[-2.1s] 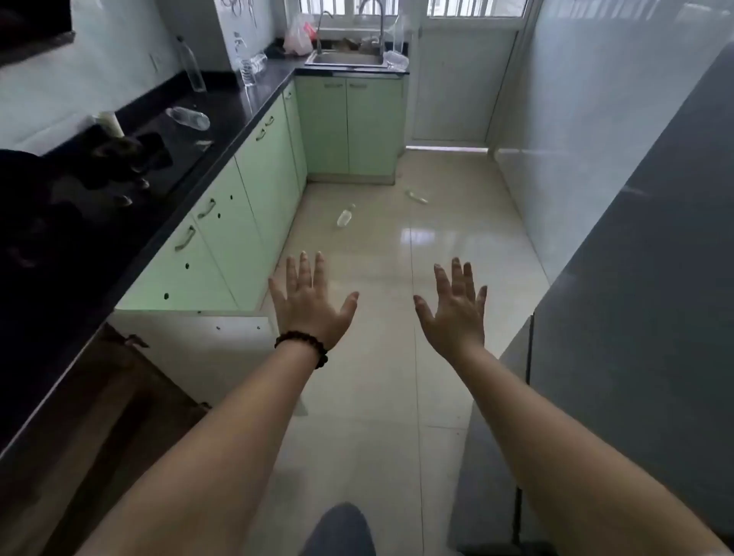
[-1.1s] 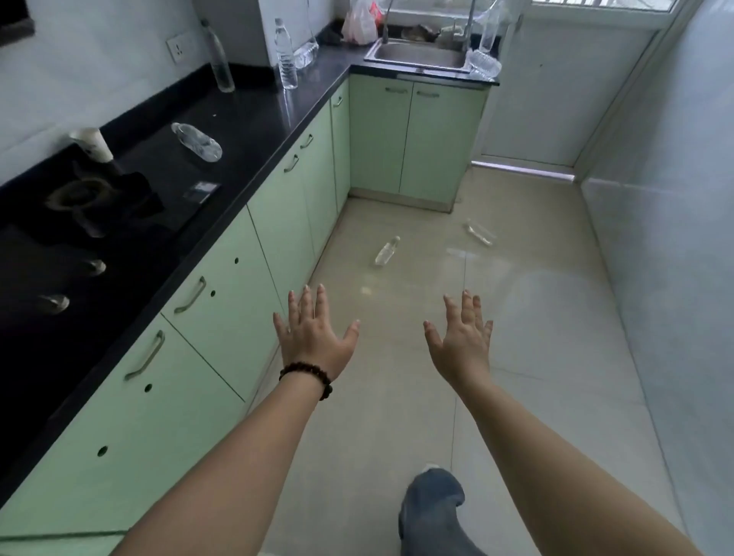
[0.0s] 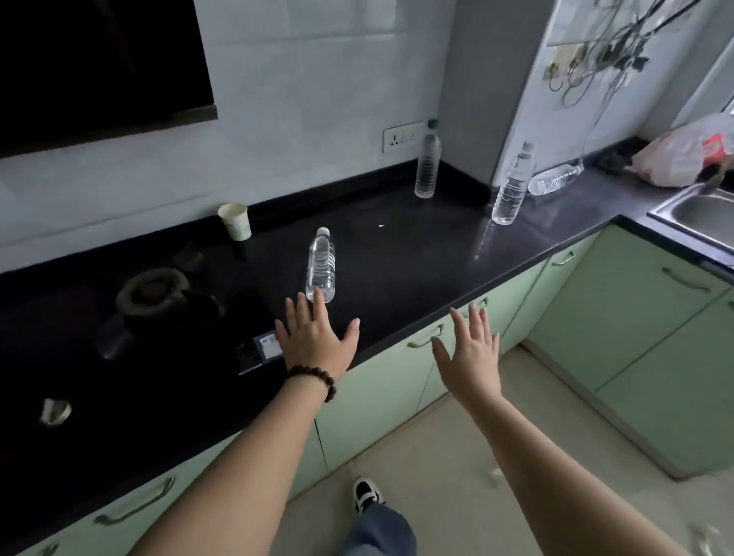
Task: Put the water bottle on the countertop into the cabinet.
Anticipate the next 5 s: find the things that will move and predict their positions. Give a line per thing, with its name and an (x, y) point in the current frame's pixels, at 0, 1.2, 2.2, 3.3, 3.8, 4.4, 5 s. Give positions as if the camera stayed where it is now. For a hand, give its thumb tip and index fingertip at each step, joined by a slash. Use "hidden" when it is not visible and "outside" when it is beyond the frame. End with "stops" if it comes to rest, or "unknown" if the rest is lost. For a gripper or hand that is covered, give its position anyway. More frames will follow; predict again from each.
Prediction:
clear water bottle with white cap: (321, 266) (424, 199) (407, 199) outside hidden hidden hidden
clear ribbed water bottle with white cap: (513, 186) (513, 186) (466, 190) outside outside hidden hidden
left hand: (353, 319)/(314, 289) (433, 210)/(413, 196) (419, 205)/(393, 192) outside unknown
right hand: (434, 335)/(453, 306) (486, 208)/(498, 194) (456, 187)/(471, 173) outside unknown

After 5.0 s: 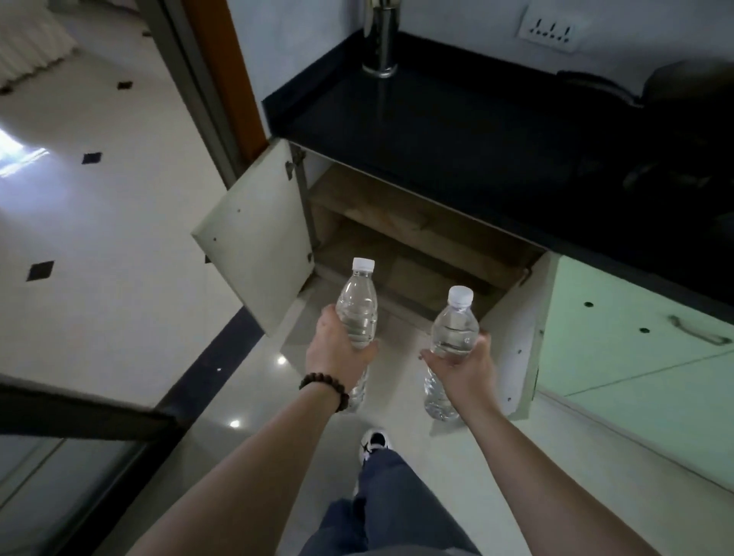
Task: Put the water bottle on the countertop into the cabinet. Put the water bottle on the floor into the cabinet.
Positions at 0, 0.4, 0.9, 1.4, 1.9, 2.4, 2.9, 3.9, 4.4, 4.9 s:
clear water bottle with white cap: (357, 330) (359, 259) (360, 237) (371, 205) (379, 205) (373, 201) (367, 188) hidden hidden hidden
clear ribbed water bottle with white cap: (451, 351) (425, 278) (396, 248) (402, 221) (399, 214) (383, 207) (377, 194) hidden hidden hidden
left hand: (377, 341)/(347, 314) (374, 269)/(353, 248) (368, 247)/(356, 231) (381, 211)/(373, 199) (391, 202)/(389, 195) (376, 215)/(380, 200) (367, 200)/(371, 183) (367, 200)/(369, 178) (444, 272)/(467, 248) (576, 451)/(621, 427)
right hand: (422, 351)/(460, 337) (406, 277)/(438, 273) (383, 246)/(409, 245) (392, 208)/(417, 213) (400, 195)/(409, 199) (368, 221)/(386, 197) (361, 207)/(381, 183) (383, 207)/(411, 199) (466, 327)/(510, 338) (566, 555)/outside

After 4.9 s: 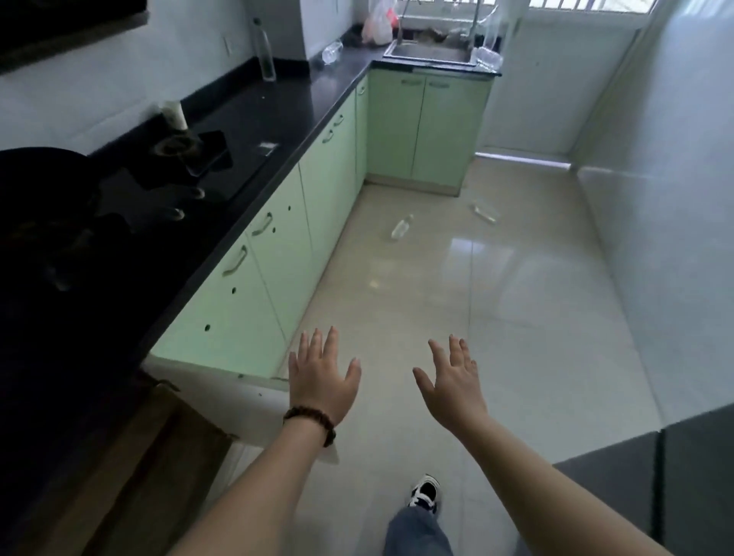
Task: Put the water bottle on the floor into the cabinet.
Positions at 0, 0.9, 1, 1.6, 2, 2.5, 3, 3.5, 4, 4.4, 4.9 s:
clear ribbed water bottle with white cap: (401, 228) (401, 228) (401, 228) (401, 228) (401, 228) (401, 228) (404, 227) (405, 205) (410, 110) (390, 73) (331, 43)
left hand: (353, 354)/(329, 323) (420, 189)/(402, 176) (416, 175)/(400, 164) (402, 124)/(389, 118) (407, 111)/(396, 107) (393, 158)/(384, 155) (377, 193)/(366, 199) (380, 172)/(369, 180) (387, 100)/(375, 95) (354, 67)/(339, 61) (292, 46)/(273, 45)
right hand: (417, 363)/(434, 335) (465, 201)/(477, 191) (460, 186)/(471, 179) (446, 134)/(454, 130) (438, 124)/(443, 122) (413, 174)/(419, 176) (396, 218)/(413, 218) (399, 197)/(412, 191) (404, 103)/(415, 90) (384, 67)/(392, 49) (326, 39)/(328, 19)

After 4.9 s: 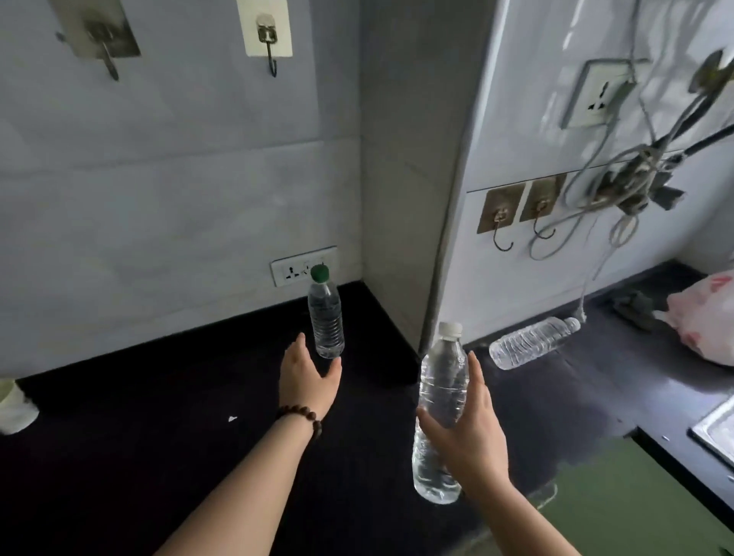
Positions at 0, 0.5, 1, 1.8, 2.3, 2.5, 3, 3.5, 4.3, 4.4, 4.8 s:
clear ribbed water bottle with white cap: (442, 414) (402, 367) (386, 365) outside hidden hidden hidden hidden hidden hidden hidden
clear water bottle with green cap: (326, 313) (324, 308) (309, 349) outside hidden hidden hidden hidden hidden hidden hidden
left hand: (337, 357)/(298, 333) (345, 307)/(316, 292) (333, 339)/(308, 330) outside unknown
right hand: (415, 412)/(470, 354) (379, 366)/(415, 313) (361, 368)/(399, 309) outside unknown

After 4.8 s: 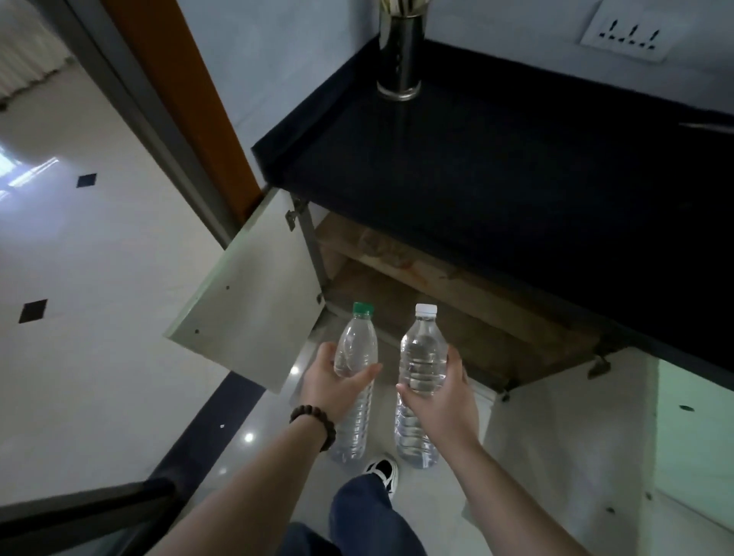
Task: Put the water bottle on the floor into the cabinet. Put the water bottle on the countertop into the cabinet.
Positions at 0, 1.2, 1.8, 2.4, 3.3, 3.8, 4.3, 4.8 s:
clear ribbed water bottle with white cap: (421, 386) (420, 265) (415, 252) (413, 251) (401, 259) hidden hidden hidden
clear water bottle with green cap: (354, 382) (361, 258) (384, 230) (380, 233) (373, 242) hidden hidden hidden
left hand: (382, 366)/(352, 351) (371, 255)/(353, 237) (403, 220)/(392, 213) (381, 258)/(376, 229) (378, 256)/(369, 231) (371, 282)/(368, 251) (487, 430)/(510, 382) outside
right hand: (396, 384)/(447, 343) (409, 254)/(423, 248) (407, 249)/(417, 241) (390, 256)/(413, 238) (384, 264)/(413, 240) (400, 296)/(435, 280) (521, 505)/(584, 522) outside

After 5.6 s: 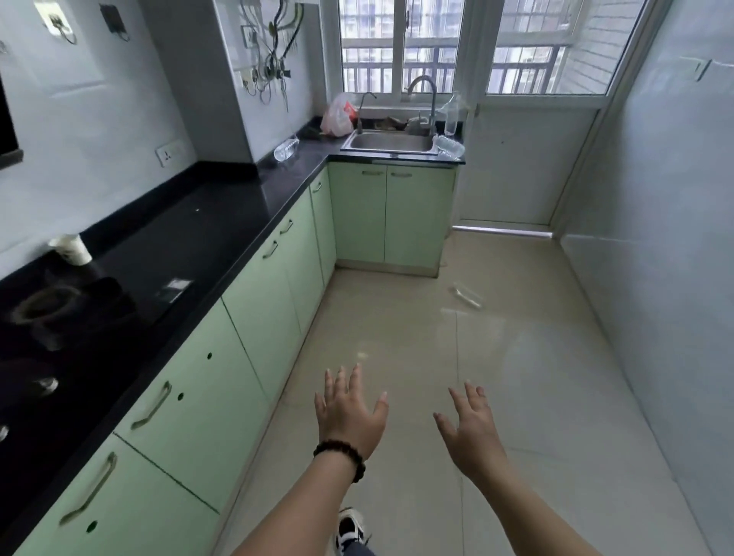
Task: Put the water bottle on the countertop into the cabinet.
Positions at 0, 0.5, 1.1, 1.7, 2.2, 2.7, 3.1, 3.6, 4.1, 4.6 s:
clear plastic water bottle with white cap: (450, 146) (450, 146) (450, 146) (450, 146) (450, 146) (443, 144) (420, 128) (359, 125) (336, 132) (333, 135)
left hand: (382, 388)/(354, 359) (355, 248)/(337, 235) (392, 180)/(379, 173) (404, 150)/(394, 146) (408, 137)/(400, 133) (407, 139)/(398, 136) (391, 132)/(381, 128) (331, 135)/(318, 132) (299, 145)/(283, 140) (305, 152)/(294, 144)
right hand: (437, 408)/(453, 380) (395, 265)/(409, 254) (425, 196)/(435, 190) (429, 157)/(436, 153) (439, 141)/(451, 133) (442, 149)/(452, 139) (420, 135)/(427, 127) (360, 132)/(365, 123) (336, 139)/(343, 130) (333, 142)/(339, 132)

